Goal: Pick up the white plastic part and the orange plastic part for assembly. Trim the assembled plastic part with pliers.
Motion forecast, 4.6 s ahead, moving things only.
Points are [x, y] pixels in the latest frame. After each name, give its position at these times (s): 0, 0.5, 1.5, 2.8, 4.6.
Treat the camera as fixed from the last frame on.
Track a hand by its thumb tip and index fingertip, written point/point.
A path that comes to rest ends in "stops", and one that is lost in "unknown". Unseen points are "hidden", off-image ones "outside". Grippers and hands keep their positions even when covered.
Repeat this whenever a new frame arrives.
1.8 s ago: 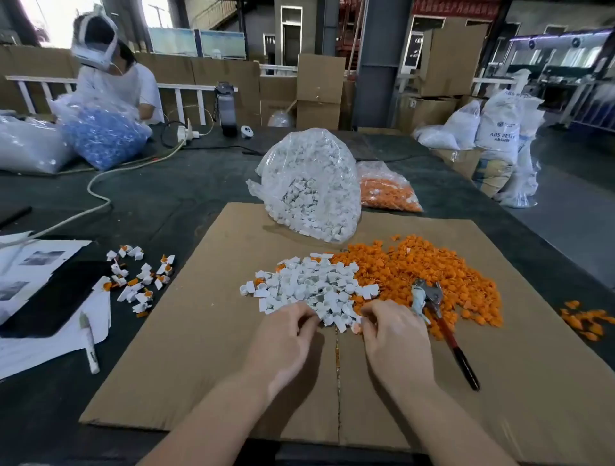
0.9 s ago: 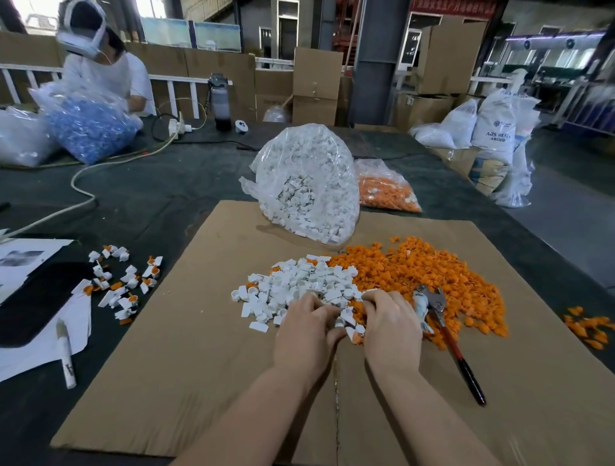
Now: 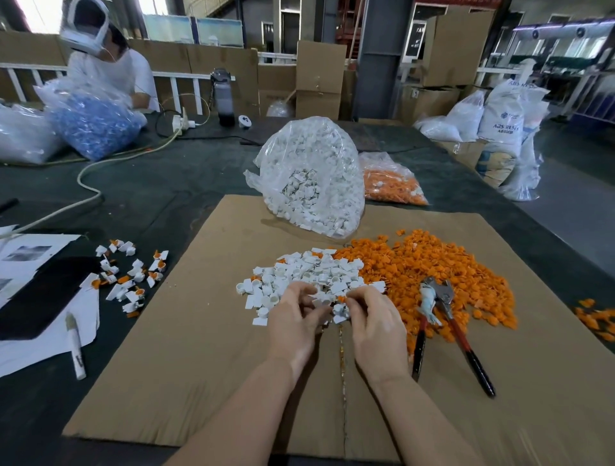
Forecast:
red-and-black-handled pliers: [438, 311] [438, 311] [438, 311] [438, 311] [442, 296]
small white plastic part: [316, 302] [325, 302] [328, 305] [326, 302] [330, 290]
left hand: [326, 306]/[320, 293] [326, 304]/[330, 301] [327, 304]/[332, 304] [324, 301]/[328, 298] [335, 291]/[329, 292]
right hand: [350, 299]/[346, 299] [341, 307]/[342, 309] [340, 312]/[339, 313] [338, 311]/[330, 291] [431, 302]/[449, 303]

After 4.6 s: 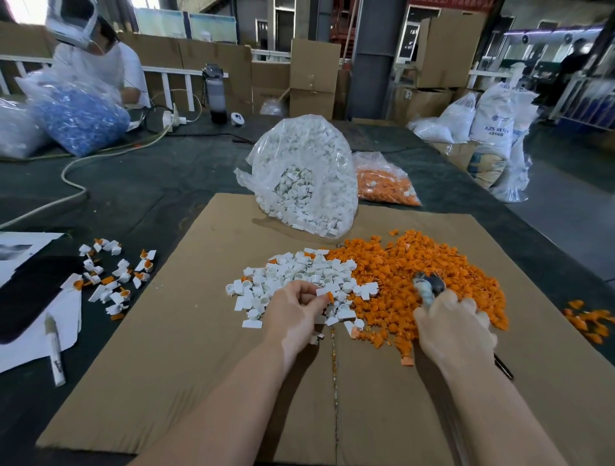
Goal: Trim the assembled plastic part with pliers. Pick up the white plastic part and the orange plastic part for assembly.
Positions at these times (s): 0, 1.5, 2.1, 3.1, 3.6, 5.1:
red-and-black-handled pliers: [434, 298] [349, 300] [389, 299] [397, 299] stops
small white plastic part: [322, 292] [312, 273] [318, 290] [244, 288] [223, 292] [223, 292]
small orange plastic part: [331, 297] [319, 274] [322, 295] [241, 294] [225, 299] [225, 299]
left hand: [327, 292]/[321, 293] [317, 277]/[315, 277] [313, 289]/[320, 282] [254, 283]/[253, 274] [329, 315]/[326, 302] [328, 303]/[328, 307]
right hand: [424, 303]/[442, 304] [342, 308]/[357, 312] [369, 304]/[395, 277] [357, 327]/[349, 320] [357, 323]/[355, 323] [344, 309]/[350, 320]

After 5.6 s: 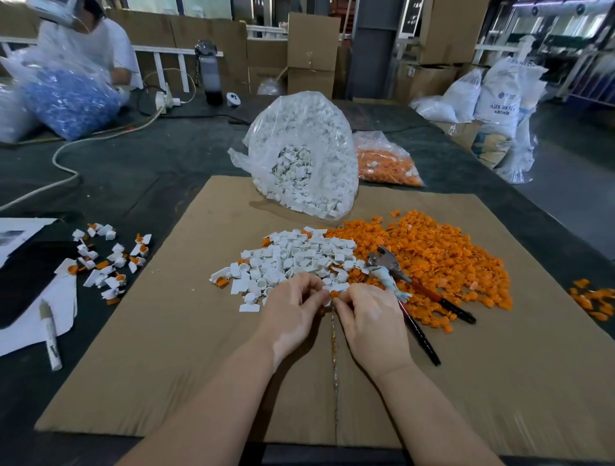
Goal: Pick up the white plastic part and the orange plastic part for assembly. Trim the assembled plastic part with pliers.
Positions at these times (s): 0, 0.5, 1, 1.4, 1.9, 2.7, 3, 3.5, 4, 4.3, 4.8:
red-and-black-handled pliers: [399, 281] [399, 281] [399, 281] [399, 281] [399, 281] [399, 281] [399, 281] [399, 281] [397, 283] [396, 282] [364, 271]
small white plastic part: [326, 292] [323, 289] [338, 295] [339, 295] [324, 287] [323, 287] [322, 287] [324, 288] [322, 286] [321, 281] [311, 260]
small orange plastic part: [334, 294] [340, 285] [343, 287] [344, 284] [335, 291] [331, 293] [331, 294] [328, 295] [331, 292] [329, 286] [317, 263]
left hand: [327, 289]/[328, 296] [325, 285]/[327, 286] [333, 290]/[342, 279] [336, 291]/[343, 274] [324, 283]/[328, 275] [326, 288]/[329, 281] [324, 289]/[328, 283] [327, 290]/[331, 283] [325, 287]/[326, 279] [325, 283]/[327, 274] [318, 261]/[318, 259]
right hand: [338, 305]/[348, 311] [344, 290]/[346, 297] [347, 284]/[344, 292] [348, 284]/[344, 296] [342, 290]/[346, 302] [334, 297]/[341, 304] [328, 298]/[337, 300] [332, 297]/[331, 286] [399, 296]/[419, 281] [395, 295]/[420, 286] [364, 274]/[371, 300]

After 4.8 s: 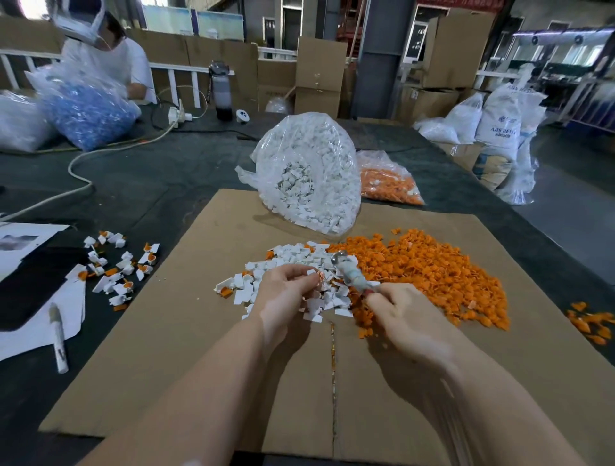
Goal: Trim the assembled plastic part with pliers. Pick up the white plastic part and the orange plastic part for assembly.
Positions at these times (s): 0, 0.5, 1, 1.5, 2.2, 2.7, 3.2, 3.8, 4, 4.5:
red-and-black-handled pliers: [364, 286] [346, 295] [344, 293] [392, 294] [399, 291] stops
small white plastic part: [224, 284] [224, 284] [224, 284] [224, 284] [219, 283] [215, 282] [195, 282] stops
small orange plastic part: [226, 292] [226, 292] [226, 292] [226, 292] [220, 291] [216, 290] [199, 288] stops
small white plastic part: [313, 274] [306, 266] [306, 269] [318, 286] [254, 275] [229, 284] [204, 293] stops
small orange plastic part: [319, 277] [313, 267] [313, 269] [322, 291] [254, 282] [233, 289] [212, 296] stops
left hand: [319, 275]/[320, 273] [308, 269]/[313, 269] [311, 271]/[312, 269] [313, 286]/[318, 282] [242, 267]/[253, 270] [207, 273]/[210, 272] [319, 300]/[323, 292] [333, 300]/[331, 294] [339, 299]/[338, 279] [334, 300]/[340, 286]
right hand: [364, 289]/[370, 314] [347, 299]/[346, 321] [336, 292]/[349, 314] [385, 298]/[407, 282] [358, 311]/[355, 310] [371, 316]/[366, 312] [364, 317]/[368, 318] [363, 320]/[357, 312] [360, 318]/[352, 299] [349, 306]/[349, 307]

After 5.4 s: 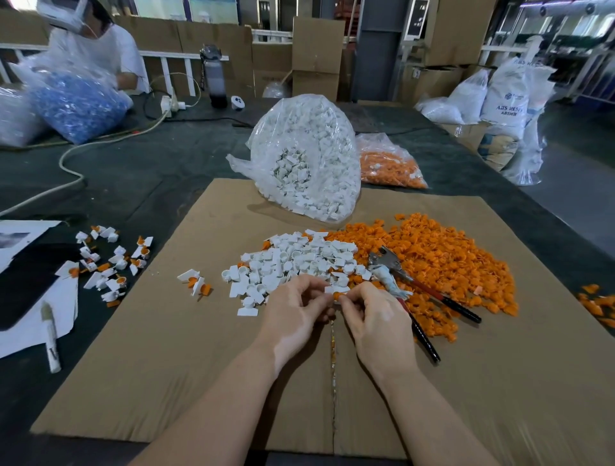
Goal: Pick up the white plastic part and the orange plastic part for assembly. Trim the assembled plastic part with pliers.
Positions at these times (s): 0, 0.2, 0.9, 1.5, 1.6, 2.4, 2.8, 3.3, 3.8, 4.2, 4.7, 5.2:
red-and-black-handled pliers: [401, 280] [401, 280] [401, 280] [401, 280] [401, 280] [368, 275] [348, 285] [346, 285] [394, 281] stops
small white plastic part: [330, 291] [332, 295] [327, 288] [329, 290] [328, 291] [319, 270] [307, 263] [308, 264] [321, 283] [324, 297] [328, 300] hidden
small orange plastic part: [337, 296] [338, 299] [333, 296] [336, 297] [336, 296] [328, 271] [315, 264] [315, 263] [322, 293] [329, 303] [335, 302] [219, 276]
left hand: [328, 294]/[330, 288] [332, 298]/[332, 297] [324, 290]/[329, 287] [333, 293]/[333, 285] [333, 294]/[331, 286] [326, 270]/[321, 268] [311, 264]/[307, 260] [310, 263]/[306, 260] [314, 280]/[324, 267] [319, 288]/[329, 276] [336, 302]/[338, 289] [217, 275]/[215, 271]
right hand: [341, 297]/[349, 305] [341, 303]/[351, 312] [336, 302]/[336, 280] [338, 302]/[335, 286] [344, 298]/[347, 278] [369, 277]/[380, 300] [350, 288]/[355, 319] [335, 282]/[356, 307] [385, 283]/[412, 273] [335, 309]/[330, 297] [340, 302]/[341, 300] [368, 301]/[365, 296]

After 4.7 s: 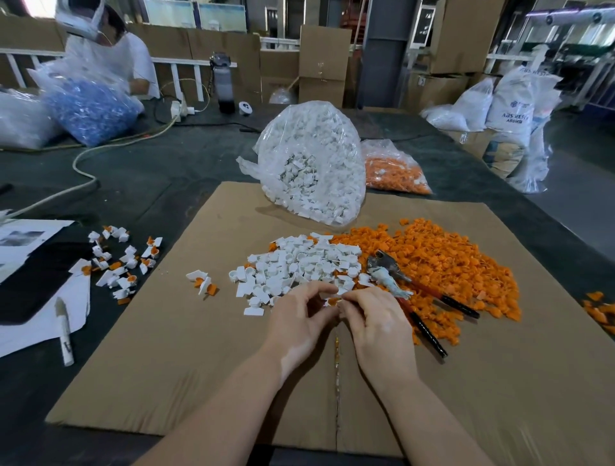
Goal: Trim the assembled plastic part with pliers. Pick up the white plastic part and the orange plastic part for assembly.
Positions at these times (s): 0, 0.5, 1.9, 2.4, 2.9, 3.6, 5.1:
small white plastic part: [332, 301] hidden [225, 282] stops
small orange plastic part: [339, 303] [227, 275] [220, 277] stops
left hand: [341, 304]/[342, 290] [225, 274]/[222, 271] [336, 288]/[341, 283] [333, 301]/[334, 292] [332, 307]/[333, 300] [329, 305]/[336, 292] [337, 292]/[337, 284]
right hand: [344, 303]/[345, 301] [372, 303]/[369, 298] [365, 307]/[364, 306] [346, 307]/[347, 303] [343, 308]/[344, 304] [340, 306]/[335, 291] [401, 294]/[425, 269]

